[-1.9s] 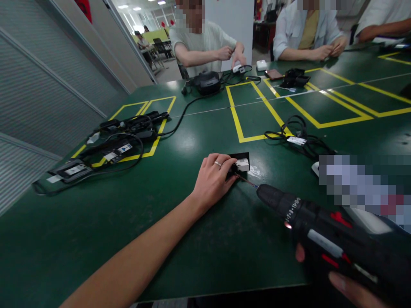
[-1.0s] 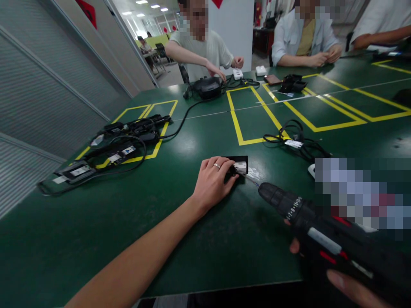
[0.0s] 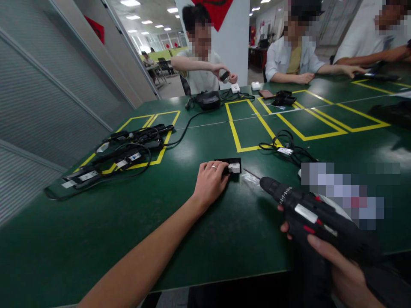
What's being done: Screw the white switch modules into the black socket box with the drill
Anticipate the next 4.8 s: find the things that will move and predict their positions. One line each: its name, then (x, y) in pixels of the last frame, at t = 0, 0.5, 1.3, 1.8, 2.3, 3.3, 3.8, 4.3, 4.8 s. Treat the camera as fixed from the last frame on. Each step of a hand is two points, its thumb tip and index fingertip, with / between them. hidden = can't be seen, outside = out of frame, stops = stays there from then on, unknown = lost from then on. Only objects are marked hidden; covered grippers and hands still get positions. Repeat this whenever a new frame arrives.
black cordless drill: (313, 224) (276, 204) (270, 187) stops
black socket box: (229, 164) (228, 164) (227, 164) (227, 165) (227, 165) (219, 166) (222, 166) (224, 166) (225, 170)
white switch module: (234, 169) (233, 168) (232, 168) (232, 169) (231, 170) (219, 172) (222, 171) stops
left hand: (227, 175)/(229, 167) (226, 175)/(229, 167) (226, 176)/(229, 168) (228, 177)/(229, 167) (228, 178)/(227, 170) (170, 195)/(172, 193) (168, 197)/(170, 194) (170, 197)/(172, 193) (221, 185)/(222, 160)
right hand: (309, 231)/(299, 216) (279, 207)/(265, 206) (252, 236)/(247, 223) (232, 226)/(233, 217) (228, 180)/(229, 178) (222, 178)/(219, 170) (228, 175)/(227, 167) (230, 174)/(229, 167) (230, 173)/(230, 167)

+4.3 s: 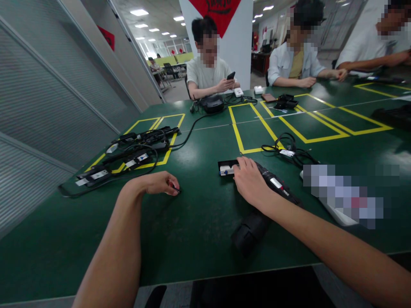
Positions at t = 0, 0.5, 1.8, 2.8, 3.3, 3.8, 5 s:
black socket box: (228, 166) (230, 170) (139, 238) (151, 223) (151, 223) (151, 223) (160, 214)
white switch module: (227, 170) (228, 170) (223, 165) (206, 190) (166, 202) (129, 213) (146, 213)
left hand: (176, 195)/(178, 192) (225, 184)/(226, 161) (147, 242)/(127, 234) (204, 195)/(198, 198) unknown
right hand: (234, 175)/(233, 168) (234, 174)/(234, 168) (229, 168)/(228, 161) (217, 192)/(210, 184) (218, 194)/(214, 187) (218, 195)/(215, 189) (218, 196)/(216, 190)

